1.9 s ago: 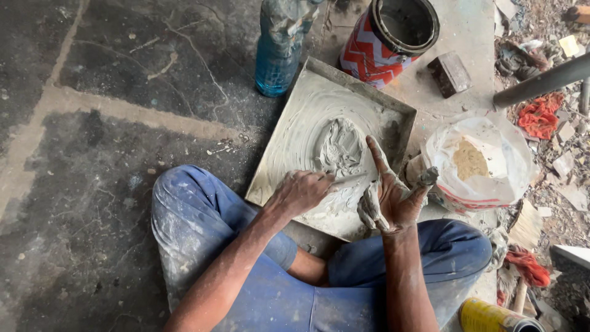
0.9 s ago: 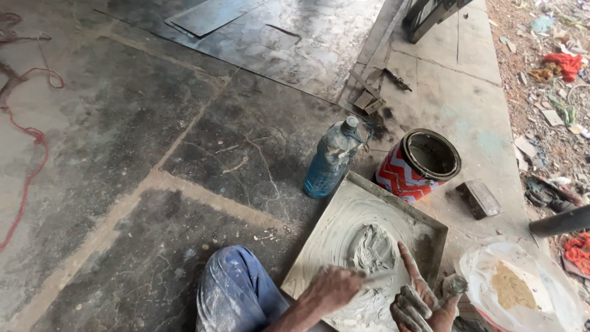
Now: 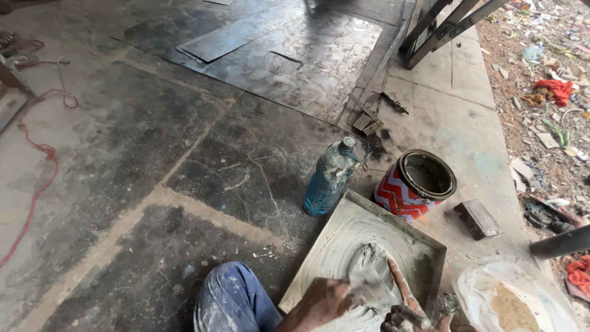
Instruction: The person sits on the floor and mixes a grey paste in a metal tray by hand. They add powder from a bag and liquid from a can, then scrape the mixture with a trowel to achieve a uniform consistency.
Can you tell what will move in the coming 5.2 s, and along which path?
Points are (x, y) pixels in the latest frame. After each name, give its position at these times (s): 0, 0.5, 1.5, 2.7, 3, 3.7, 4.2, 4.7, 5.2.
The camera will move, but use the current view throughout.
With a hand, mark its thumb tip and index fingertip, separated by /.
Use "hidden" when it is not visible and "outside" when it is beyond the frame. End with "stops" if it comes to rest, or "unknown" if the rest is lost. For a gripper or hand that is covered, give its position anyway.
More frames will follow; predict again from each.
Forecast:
flat metal scraper trowel: (369, 290) (369, 300) (352, 265) (351, 267) (362, 289) (369, 290) (368, 278) (396, 304) (393, 299)
left hand: (352, 297)/(343, 293) (365, 304)/(353, 300) (345, 276)/(346, 267) (338, 281)/(327, 279) (346, 303)/(343, 292) (356, 306)/(348, 293) (352, 292)/(347, 290) (369, 310)/(368, 306) (366, 309)/(365, 304)
right hand: (444, 298)/(379, 273) (447, 308)/(386, 278) (435, 326)/(385, 286) (402, 330)/(421, 282) (385, 331)/(411, 269) (415, 316)/(393, 268) outside/(384, 288) (427, 307)/(404, 261) (427, 322)/(403, 276)

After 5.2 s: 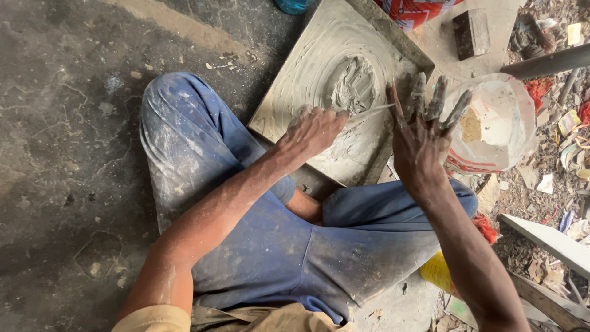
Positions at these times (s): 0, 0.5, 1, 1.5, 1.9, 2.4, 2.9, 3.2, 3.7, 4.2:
flat metal scraper trowel: (365, 113) (364, 112) (367, 113) (373, 119) (377, 131) (376, 129) (374, 131) (372, 127) (381, 133) (380, 138)
left hand: (335, 123)/(334, 118) (331, 124)/(331, 121) (335, 124)/(331, 125) (342, 124)/(338, 124) (347, 137)/(350, 131) (341, 138)/(348, 130) (344, 141)/(345, 136) (340, 139)/(342, 134) (347, 138)/(346, 136) (347, 140)/(351, 134)
right hand: (399, 132)/(391, 88) (418, 138)/(390, 107) (395, 160)/(386, 116) (384, 173)/(427, 85) (413, 139)/(420, 70) (404, 137)/(415, 76) (404, 136)/(404, 79) (401, 143)/(401, 82) (382, 150)/(431, 73) (377, 153)/(422, 77)

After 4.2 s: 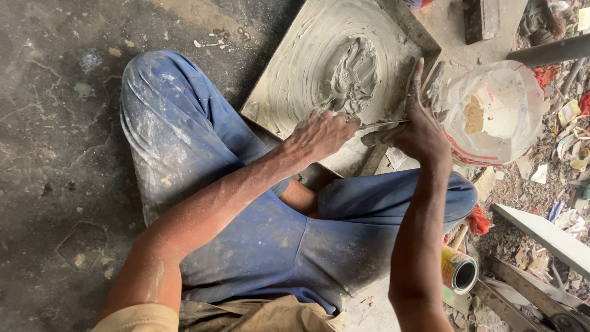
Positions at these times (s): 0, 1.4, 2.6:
flat metal scraper trowel: (379, 125) (386, 123) (380, 103)
right hand: (375, 142)/(427, 61) (401, 154)/(437, 77) (364, 188)/(416, 103)

